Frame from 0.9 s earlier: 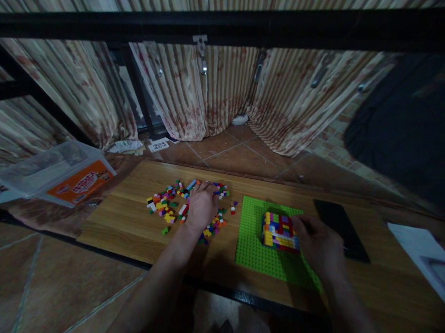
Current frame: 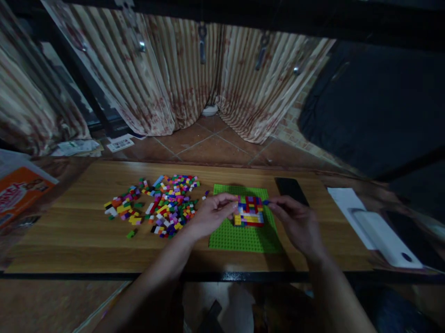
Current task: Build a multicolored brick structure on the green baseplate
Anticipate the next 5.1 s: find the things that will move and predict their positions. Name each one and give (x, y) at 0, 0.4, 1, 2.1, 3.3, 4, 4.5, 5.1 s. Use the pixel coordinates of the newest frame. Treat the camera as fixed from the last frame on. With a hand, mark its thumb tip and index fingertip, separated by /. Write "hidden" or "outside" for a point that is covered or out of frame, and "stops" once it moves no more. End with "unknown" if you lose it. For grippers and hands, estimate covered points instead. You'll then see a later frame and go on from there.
small dark blue brick: (266, 203) (263, 211) (261, 212) (262, 214) hidden hidden hidden hidden
small orange brick: hidden hidden hidden hidden hidden (224, 204) (224, 206) (215, 203)
left hand: (237, 205)/(240, 203) (231, 203)/(232, 202) (229, 203)/(231, 202) (225, 205)/(228, 202) (181, 188)/(183, 182) (229, 207)/(230, 196) (229, 209)/(228, 199) (221, 208)/(221, 198)
right hand: (269, 206)/(265, 204) (265, 212)/(263, 212) (263, 212)/(262, 212) (261, 214)/(264, 215) (250, 198)/(253, 200) (227, 204)/(227, 200) (227, 205)/(226, 203) (222, 205)/(221, 201)

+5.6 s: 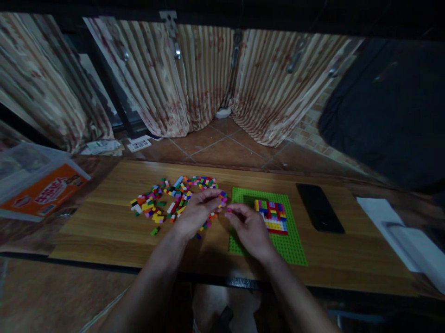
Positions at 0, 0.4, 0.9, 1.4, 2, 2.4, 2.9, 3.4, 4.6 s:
small lavender brick: (224, 198) (221, 199) (227, 202) (224, 201) (227, 205) (221, 201) (226, 206) (221, 205) (277, 204)
left hand: (227, 199)/(226, 193) (223, 199)/(225, 194) (227, 205)/(232, 200) (223, 201)/(227, 200) (228, 204)/(231, 206) (220, 201)/(225, 199) (232, 207)/(231, 205) (228, 205)/(226, 203) (214, 201)/(220, 200)
right hand: (226, 213)/(224, 210) (224, 208)/(220, 208) (229, 204)/(228, 211) (227, 207)/(225, 206) (230, 204)/(228, 208) (225, 211)/(222, 208) (230, 202)/(228, 208) (227, 210)/(223, 201) (278, 209)/(277, 204)

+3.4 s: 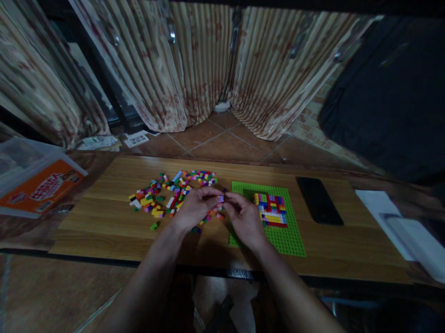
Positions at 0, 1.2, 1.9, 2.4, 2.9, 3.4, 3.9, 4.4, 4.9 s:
small lavender brick: (220, 199) (276, 197) (264, 205) (263, 208) (261, 208) hidden hidden hidden hidden
long light blue brick: (177, 176) (177, 176) (177, 176) (177, 176) (177, 176) (177, 176) (177, 176) (177, 176) (192, 179)
left hand: (227, 199)/(225, 196) (214, 195)/(219, 194) (258, 224)/(264, 208) (259, 225)/(264, 210) (253, 220)/(259, 209) (221, 196)/(223, 194) (229, 195)/(230, 193) (212, 196)/(214, 194) (180, 177)/(177, 178)
right hand: (226, 204)/(222, 195) (278, 202)/(276, 197) (267, 207)/(268, 202) (264, 202)/(271, 192) (263, 202)/(267, 191) (275, 195)/(275, 192) stops

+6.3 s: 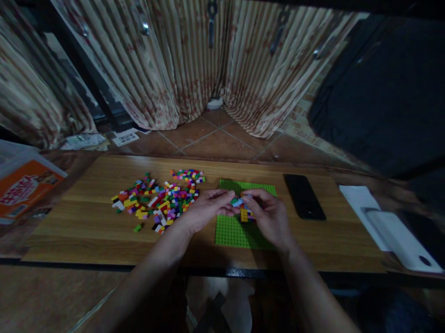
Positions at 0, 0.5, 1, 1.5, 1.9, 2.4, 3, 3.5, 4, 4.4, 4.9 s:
long light blue brick: (238, 202) (246, 199) (280, 182) (270, 184) (265, 186) (256, 189) (231, 192) (203, 215) (203, 214) (199, 214) hidden
left hand: (238, 196)/(239, 201) (237, 196)/(236, 201) (243, 207)/(244, 204) (243, 207)/(246, 207) (244, 205)/(243, 205) (244, 206)/(244, 205) (216, 194)/(220, 188) (178, 180)/(180, 177) (178, 180)/(180, 177) (171, 179)/(173, 176) (167, 180)/(169, 176)
right hand: (244, 199)/(242, 196) (255, 196)/(253, 195) (289, 183)/(289, 186) (280, 184)/(279, 187) (274, 185)/(275, 190) (265, 187)/(266, 191) (240, 194)/(243, 193) (209, 213)/(207, 212) (209, 213)/(207, 215) (204, 214)/(202, 215) (189, 224)/(184, 223)

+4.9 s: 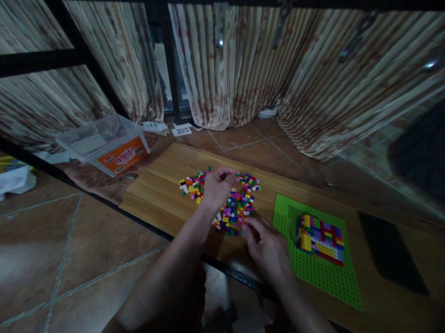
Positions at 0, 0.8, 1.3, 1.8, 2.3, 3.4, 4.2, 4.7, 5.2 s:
small lavender brick: hidden hidden hidden (250, 196) (266, 199) (337, 215) (331, 230) (319, 229) (325, 230)
small white brick: hidden hidden hidden (246, 205) (260, 206) (250, 199) hidden hidden hidden
left hand: (235, 177)/(237, 174) (228, 177)/(230, 176) (227, 178)/(228, 175) (253, 188)/(251, 191) (272, 195)/(263, 201) (248, 201)/(250, 202) (305, 228)/(310, 227) (324, 227)/(313, 238) (304, 222)/(301, 232)
right hand: (246, 226)/(239, 222) (231, 212)/(227, 208) (216, 213)/(211, 211) (253, 202)/(251, 197) (263, 205)/(264, 195) (342, 218)/(340, 210) (332, 234)/(330, 227) (319, 236)/(318, 228) (331, 238)/(325, 230)

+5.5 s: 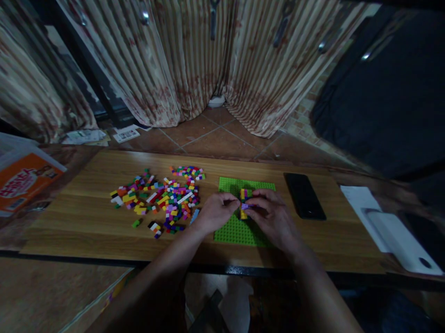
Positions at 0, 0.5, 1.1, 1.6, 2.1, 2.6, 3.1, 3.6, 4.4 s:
small lavender brick: (245, 206) (245, 204) (245, 205) (246, 205) (271, 201) (269, 210) stops
left hand: (239, 204)/(242, 209) (240, 204)/(243, 209) (240, 202)/(241, 210) (240, 203)/(242, 210) (238, 201)/(241, 207) (238, 202)/(241, 208) (237, 201)/(240, 207) (235, 201)/(238, 206) (221, 188)/(223, 194)
right hand: (245, 210)/(244, 206) (249, 206)/(249, 203) (246, 208)/(245, 204) (246, 209)/(245, 205) (271, 205)/(273, 201) (270, 214)/(270, 210) (273, 210)/(275, 206) (268, 205)/(272, 209) (294, 190)/(289, 203)

